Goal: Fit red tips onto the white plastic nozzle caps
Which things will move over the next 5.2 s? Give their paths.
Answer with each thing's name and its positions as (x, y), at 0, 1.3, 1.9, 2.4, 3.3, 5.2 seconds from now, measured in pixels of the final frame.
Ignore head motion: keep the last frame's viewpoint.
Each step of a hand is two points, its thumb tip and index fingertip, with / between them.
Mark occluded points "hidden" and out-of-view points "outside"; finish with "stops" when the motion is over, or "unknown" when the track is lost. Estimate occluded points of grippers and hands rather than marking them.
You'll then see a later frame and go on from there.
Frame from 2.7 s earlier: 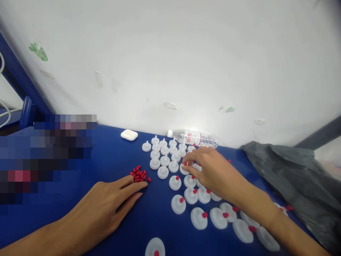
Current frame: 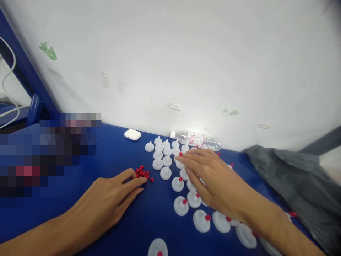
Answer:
white nozzle cap: (180, 161) hidden (174, 167) stops
white nozzle cap: (166, 173) (166, 179) (157, 196) (155, 210) (163, 179) (164, 180)
small red tip: (181, 154) hidden (176, 162) stops
small red tip: hidden (142, 186) (145, 197) (143, 208) (166, 175) (165, 173)
left hand: (139, 184)/(146, 181) (141, 188)/(151, 181) (141, 201)/(154, 193) (131, 207)/(145, 213) (138, 194)/(145, 202) unknown
right hand: (188, 168)/(174, 162) (163, 194)/(158, 182) (162, 198)/(154, 203) (157, 219)/(150, 226) (158, 198)/(158, 179) unknown

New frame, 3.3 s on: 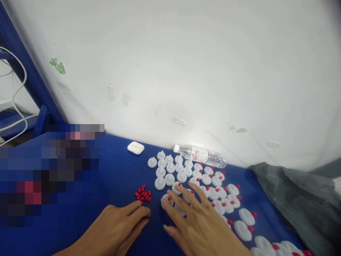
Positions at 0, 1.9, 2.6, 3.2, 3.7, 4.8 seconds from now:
white nozzle cap: hidden hidden hidden hidden (189, 165) (197, 160)

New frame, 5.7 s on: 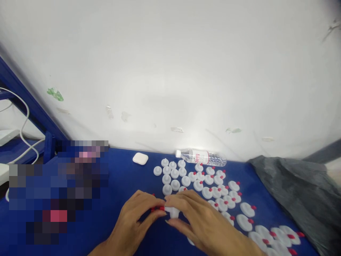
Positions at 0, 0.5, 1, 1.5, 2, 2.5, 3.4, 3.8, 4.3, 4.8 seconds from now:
white nozzle cap: (173, 211) (170, 215) (184, 186) (192, 170) (192, 170) (192, 166) hidden hidden hidden hidden
white nozzle cap: (182, 171) (182, 171) (182, 171) (182, 171) (182, 171) (182, 171) (189, 173) (174, 205) stops
left hand: (165, 210)/(166, 207) (159, 214)/(164, 218) unknown
right hand: (170, 220)/(164, 207) (171, 226)/(163, 218) (173, 212)/(160, 200) (195, 166)/(191, 169) (195, 166)/(190, 165) (197, 165)/(190, 166) (187, 176)/(184, 171) (173, 214)/(162, 200) (170, 213)/(166, 205) (171, 213)/(168, 207)

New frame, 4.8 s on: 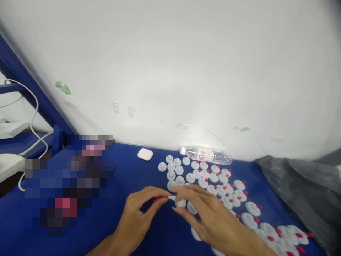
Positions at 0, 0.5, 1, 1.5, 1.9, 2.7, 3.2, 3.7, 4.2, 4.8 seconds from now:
white nozzle cap: (180, 201) (176, 203) (181, 199) (188, 168) stops
white nozzle cap: (186, 161) (186, 161) (186, 161) (186, 161) (186, 161) (190, 170) (174, 191) (169, 200) (170, 197) (185, 159)
small red tip: (166, 198) (167, 201) (171, 195) (188, 163) stops
small red tip: hidden hidden hidden hidden hidden hidden (165, 193) (160, 197) (162, 197) (187, 154)
left hand: (166, 195)/(171, 197) (164, 202)/(170, 207) (160, 199)/(168, 198) (157, 188)/(160, 191) (156, 189)/(159, 196) (159, 186)/(162, 187) (164, 192)/(170, 193) (160, 195)/(164, 208) (162, 198)/(161, 211) (156, 197)/(156, 202)
right hand: (178, 207)/(174, 202) (184, 209)/(174, 217) (185, 204)/(170, 203) (191, 179)/(184, 166) (194, 171)/(187, 163) (188, 170)/(184, 169) (169, 202)/(168, 193) (173, 208)/(168, 213) (172, 207)/(162, 209) (185, 168)/(181, 156)

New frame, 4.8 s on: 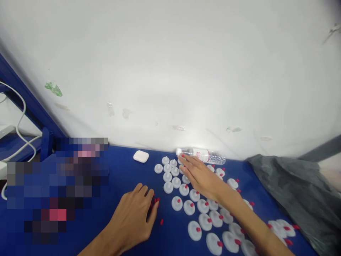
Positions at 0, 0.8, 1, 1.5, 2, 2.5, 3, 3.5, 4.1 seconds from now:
white nozzle cap: (173, 163) (173, 163) (173, 163) (173, 163) (173, 163) (174, 163) (179, 172) (169, 192) (164, 192)
left hand: (152, 199)/(152, 205) (148, 195)/(151, 195) (148, 195)/(151, 199) (149, 196)/(151, 202) (152, 196)/(157, 194) (153, 192)/(158, 194) (153, 188)/(158, 190) (156, 194)/(165, 190) (157, 194)/(162, 190)
right hand: (181, 169)/(177, 157) (180, 174)/(177, 161) (182, 171)/(178, 163) (181, 171)/(178, 166) (176, 174)/(171, 164) (177, 171)/(171, 163) (177, 175)/(173, 173) (168, 200)/(160, 193) (164, 201)/(161, 198)

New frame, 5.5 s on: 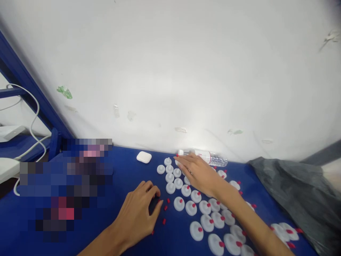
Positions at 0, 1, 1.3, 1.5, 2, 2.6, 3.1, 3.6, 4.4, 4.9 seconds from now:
white nozzle cap: (170, 188) (170, 188) (172, 183) (174, 186) (170, 192) (167, 191) (162, 184) (159, 183) stops
white nozzle cap: hidden hidden hidden hidden hidden hidden hidden (170, 177) (177, 179) (173, 191)
small red tip: hidden hidden hidden hidden (162, 193) (159, 191) (154, 184) (159, 179) stops
small red tip: hidden hidden hidden hidden hidden hidden hidden (168, 201) (168, 199) (161, 190)
left hand: (157, 199)/(159, 200) (156, 187)/(164, 186) (158, 185)/(161, 188) (160, 185)/(161, 187) (162, 190)/(165, 192) (160, 191)/(167, 196) (155, 186)/(161, 184) (155, 191)/(162, 186) (164, 199)/(169, 200) (161, 191)/(163, 191)
right hand: (180, 165)/(172, 159) (170, 186)/(171, 181) (174, 183)/(171, 183) (170, 191)/(168, 187) (164, 200)/(165, 192) (173, 195)/(161, 199) (162, 194)/(161, 187) (172, 184)/(166, 180) (175, 185)/(167, 174) (170, 199)/(163, 185)

